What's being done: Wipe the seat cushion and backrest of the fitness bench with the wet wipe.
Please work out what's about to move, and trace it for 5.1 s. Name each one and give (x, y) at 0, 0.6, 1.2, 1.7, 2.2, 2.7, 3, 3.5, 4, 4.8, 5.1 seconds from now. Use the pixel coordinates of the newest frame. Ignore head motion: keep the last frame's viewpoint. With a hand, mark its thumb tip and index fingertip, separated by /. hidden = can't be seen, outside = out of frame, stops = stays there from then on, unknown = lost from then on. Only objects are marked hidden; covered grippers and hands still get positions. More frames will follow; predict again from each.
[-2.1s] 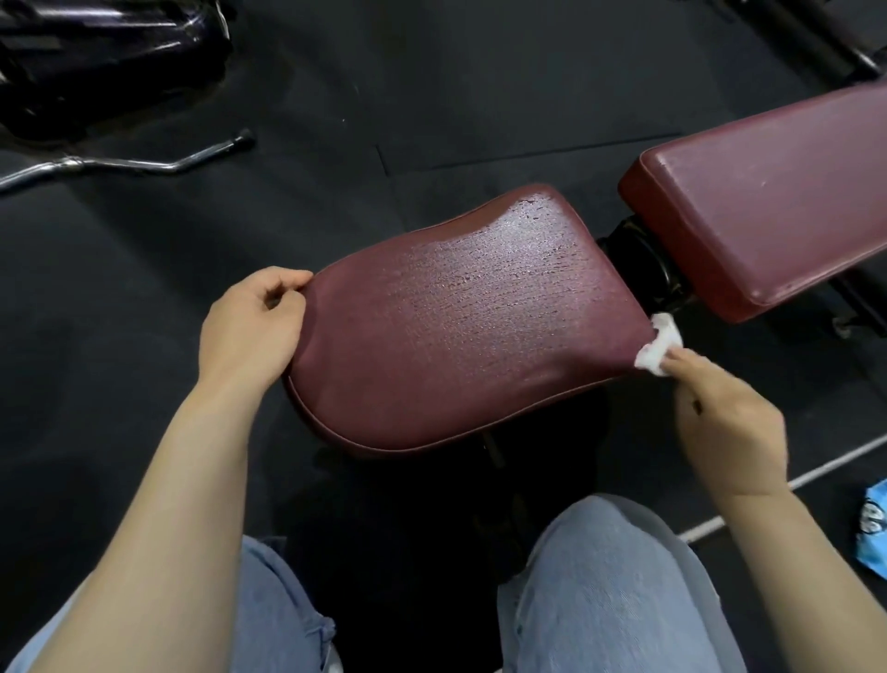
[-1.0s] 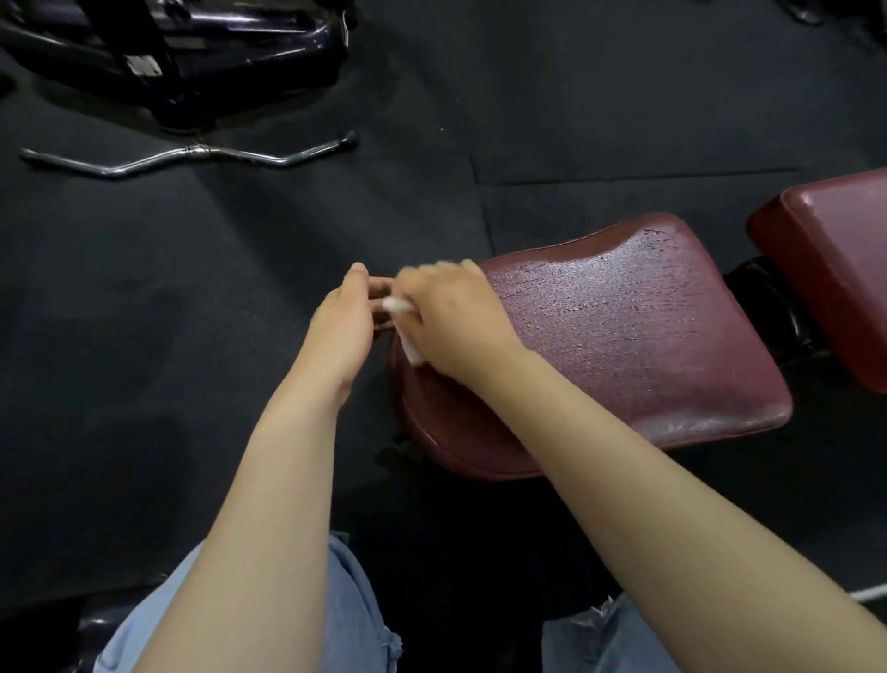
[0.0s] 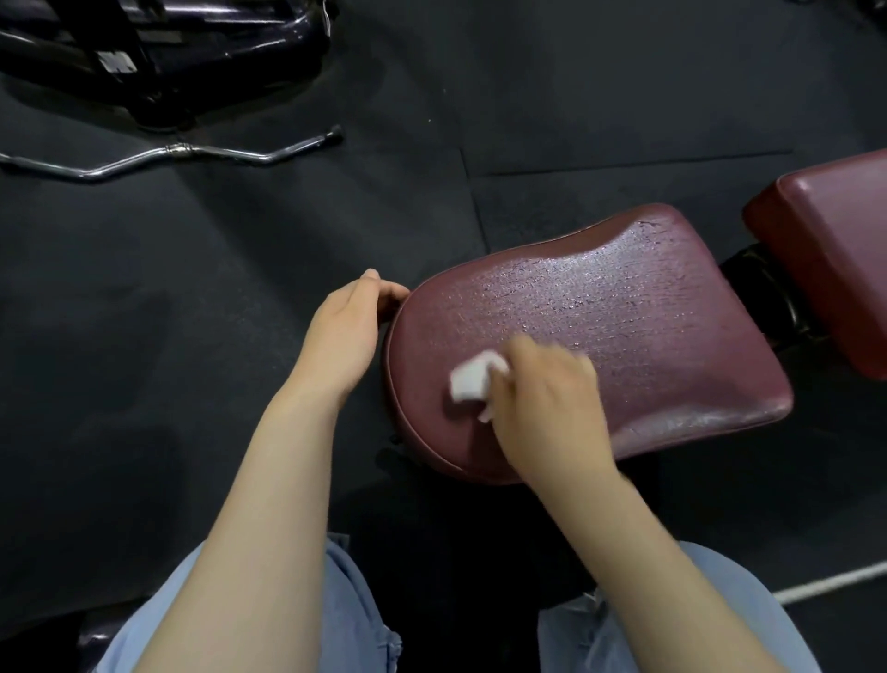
crumpled white wet wipe: (477, 377) (506, 332) (538, 271) (612, 361) (659, 385) (651, 300) (651, 294) (748, 379) (635, 195) (787, 428) outside
left hand: (369, 270)/(417, 295) (407, 276)/(438, 270) (464, 279)/(470, 251) (515, 309)/(524, 271) (552, 324)/(558, 281) (592, 331)/(589, 275) (595, 332)/(594, 276) (596, 335)/(598, 282) (589, 345)/(596, 294) (658, 370)/(659, 316) (863, 391)/(860, 323)
right hand: (499, 369)/(507, 380) (523, 311)/(537, 323) (554, 263)/(574, 260) (638, 352)/(646, 360) (685, 401)/(696, 401) (682, 309)/(685, 312) (678, 285)/(679, 295) (765, 397)/(769, 394) (659, 176)/(662, 189) (814, 439)/(816, 448) outside

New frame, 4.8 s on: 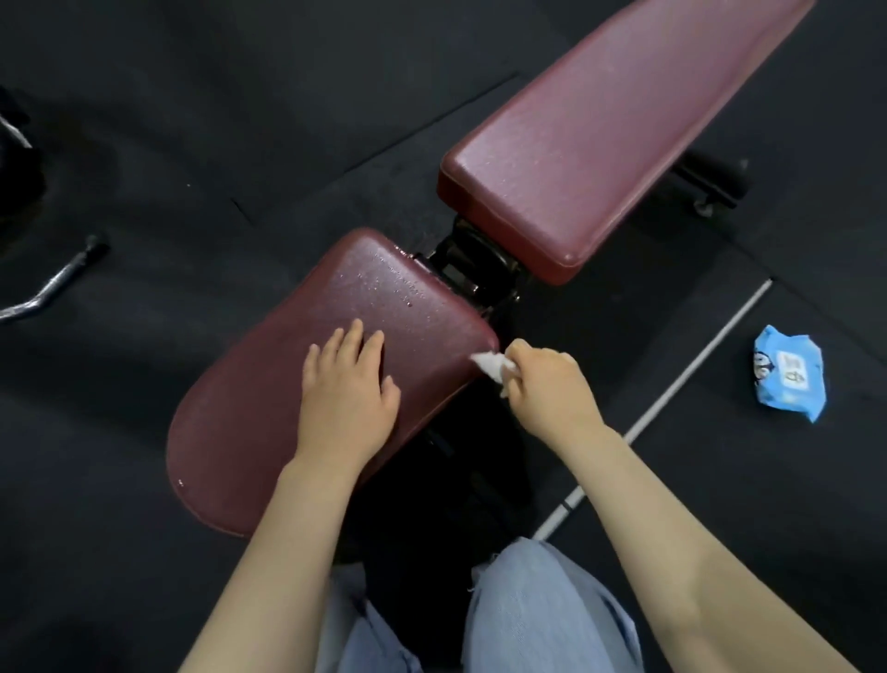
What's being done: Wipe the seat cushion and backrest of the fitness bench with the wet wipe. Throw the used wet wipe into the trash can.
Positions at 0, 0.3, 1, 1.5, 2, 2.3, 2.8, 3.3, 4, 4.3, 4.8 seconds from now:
crumpled white wet wipe: (493, 365) (605, 371) outside outside outside outside outside outside outside outside outside
blue penguin wet wipe package: (789, 372) (789, 372) (789, 372) (789, 372) (789, 372) (789, 372) (789, 372) (787, 379) outside outside outside
left hand: (384, 377)/(374, 333) (445, 364)/(444, 309) outside outside outside outside outside (788, 377)/(801, 381) outside outside outside
right hand: (510, 364)/(515, 369) (638, 354)/(635, 366) unknown

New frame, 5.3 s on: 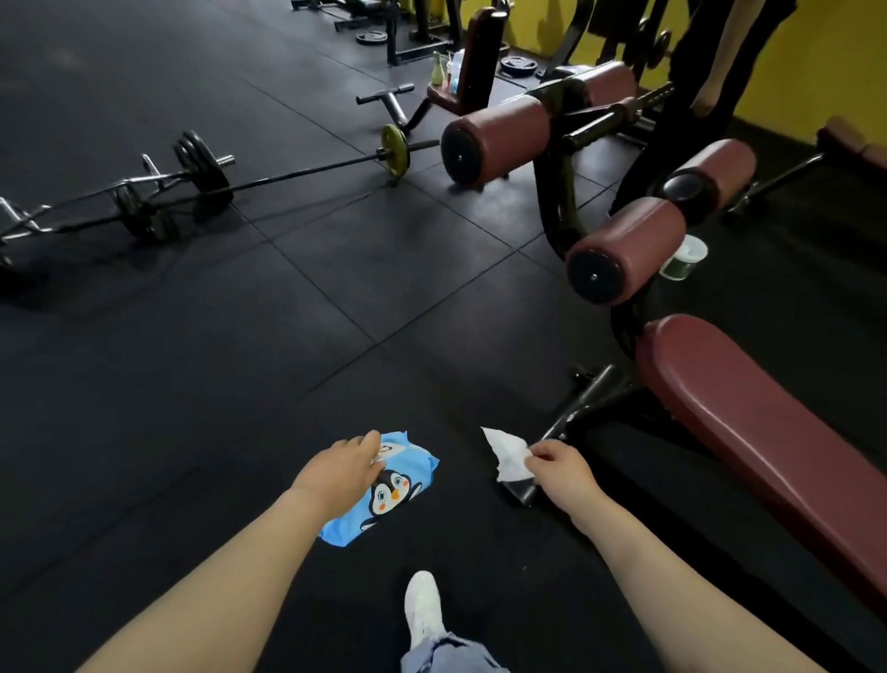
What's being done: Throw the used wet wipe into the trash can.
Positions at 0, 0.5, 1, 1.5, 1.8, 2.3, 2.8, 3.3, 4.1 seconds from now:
crumpled white wet wipe: (509, 454) (459, 337) (413, 268) (409, 220) (421, 204) (451, 172) (513, 156) (572, 141) (678, 142)
blue penguin wet wipe package: (384, 486) (345, 361) (320, 259) (342, 223) (363, 192) (403, 156) (471, 148) (535, 133) (640, 131)
left hand: (381, 458)/(372, 455) (360, 337)/(347, 339) (333, 241)/(322, 242) (348, 213)/(338, 212) (364, 185)/(359, 184) (407, 145)/(408, 150) (472, 142)/(481, 137) (535, 127)/(547, 125) (641, 126)/(651, 122)
right hand: (529, 462)/(523, 457) (474, 337)/(468, 334) (419, 266)/(416, 266) (415, 218)/(412, 219) (427, 204)/(424, 206) (455, 174)/(453, 173) (517, 159)/(514, 158) (573, 147)/(573, 146) (677, 148)/(678, 146)

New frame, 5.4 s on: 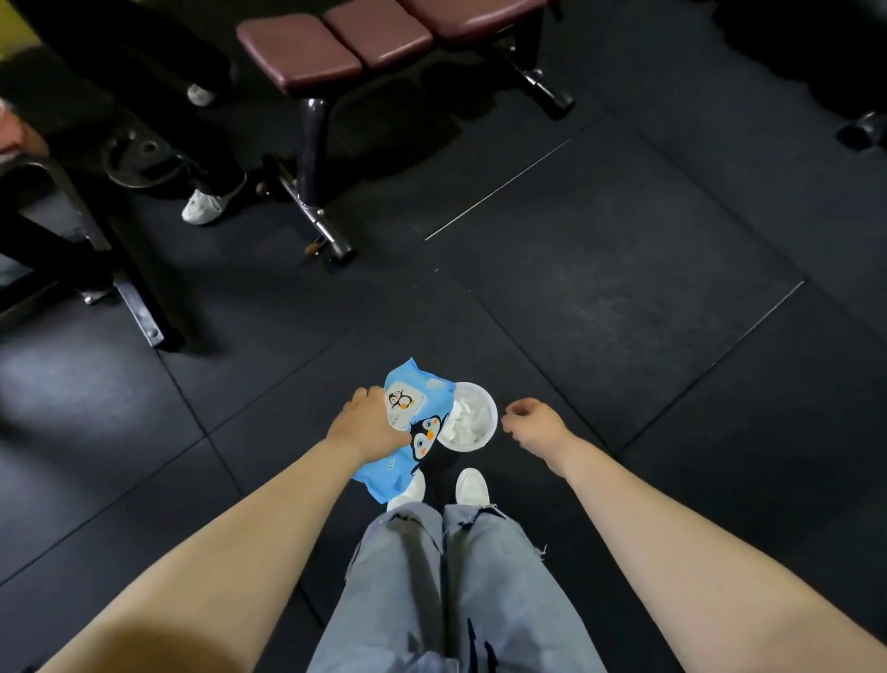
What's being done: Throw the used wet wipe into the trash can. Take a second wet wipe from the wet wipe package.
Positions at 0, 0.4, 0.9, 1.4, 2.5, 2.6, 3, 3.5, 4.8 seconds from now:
blue penguin wet wipe package: (406, 429) (467, 403) (655, 547) outside outside outside outside outside outside
left hand: (406, 434)/(383, 399) (467, 407)/(467, 368) (674, 560)/(680, 508) outside outside/(846, 658) outside/(840, 646) outside/(843, 649) outside/(864, 654) outside
right hand: (507, 423)/(507, 412) (504, 395)/(513, 407) (701, 548)/(696, 537) outside outside outside outside outside outside

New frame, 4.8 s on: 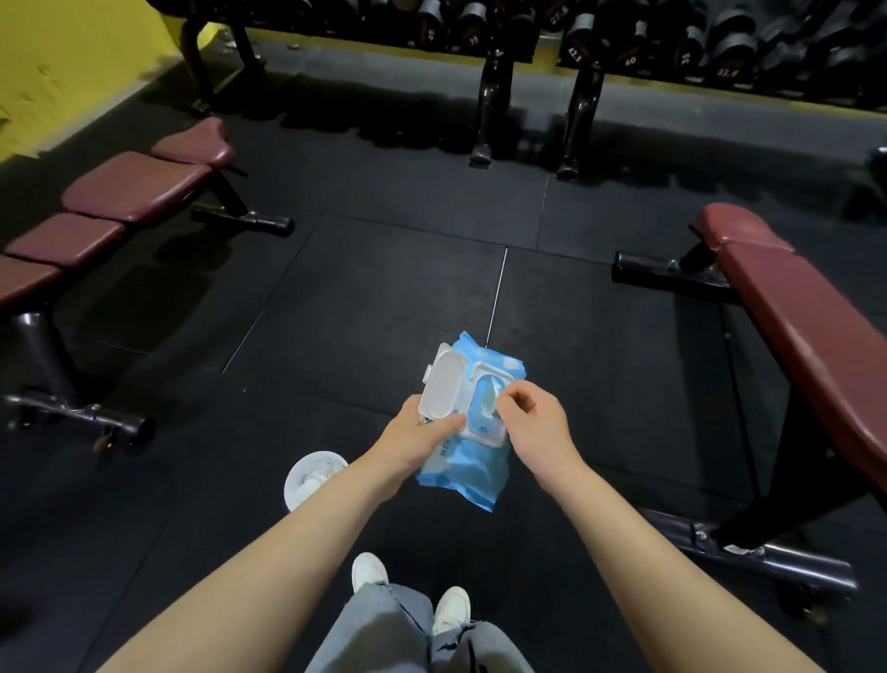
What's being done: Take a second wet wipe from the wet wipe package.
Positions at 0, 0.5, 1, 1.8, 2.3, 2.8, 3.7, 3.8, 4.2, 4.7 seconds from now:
blue penguin wet wipe package: (473, 420) (465, 418) (466, 406) (461, 393) (478, 415) (478, 414) (460, 431) (459, 433) (458, 441) (463, 440)
fresh white wet wipe: hidden (477, 410) (483, 394) (466, 371) (480, 380) (477, 380) (466, 402) (464, 408) (464, 421) (465, 418)
left hand: (473, 416)/(460, 405) (473, 423)/(442, 399) (475, 406)/(444, 384) (463, 386)/(441, 364) (432, 360)/(428, 342) (468, 379)/(470, 385) (454, 397)/(461, 399) (454, 397)/(462, 400) (454, 406)/(460, 408) (448, 408)/(457, 414)
right hand: (502, 399)/(500, 412) (482, 395)/(494, 411) (497, 389)/(500, 406) (471, 382)/(492, 398) (492, 390)/(504, 409) (487, 388)/(496, 404) (473, 403)/(476, 395) (467, 390)/(474, 399) (468, 414)/(474, 415) (477, 411)/(481, 402)

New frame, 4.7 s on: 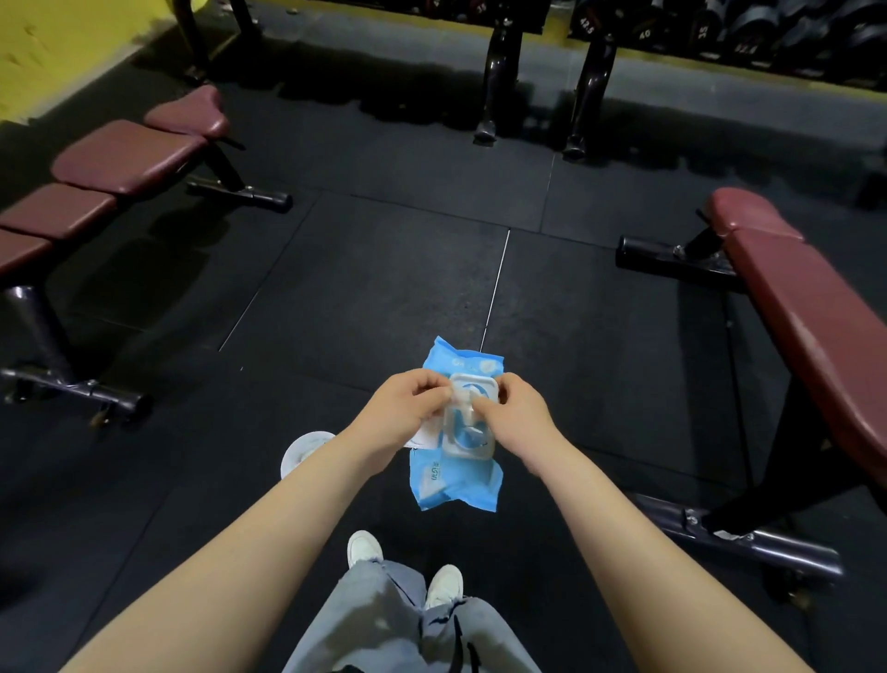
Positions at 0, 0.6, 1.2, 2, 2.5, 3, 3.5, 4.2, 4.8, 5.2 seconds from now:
blue penguin wet wipe package: (459, 426) (460, 445) (450, 442) (469, 452) (496, 459) (489, 452) (472, 451) (463, 436) (464, 452) (445, 441)
fresh white wet wipe: (462, 404) (457, 424) (462, 414) (462, 418) (422, 402) (386, 478) (410, 473) (398, 465) (403, 483) (384, 503)
left hand: (445, 394)/(454, 400) (451, 405)/(444, 413) (452, 397)/(455, 407) (452, 393)/(455, 409) (399, 348)/(413, 371) (432, 422)/(418, 441) (441, 423)/(433, 438) (430, 407)/(433, 419) (453, 405)/(444, 438) (442, 404)/(446, 430)
right hand: (474, 397)/(479, 388) (464, 418)/(473, 415) (472, 411)/(472, 405) (484, 418)/(485, 412) (509, 430)/(509, 431) (506, 426)/(502, 421) (478, 417)/(488, 420) (494, 454)/(487, 419) (480, 407)/(477, 409) (473, 396)/(462, 398)

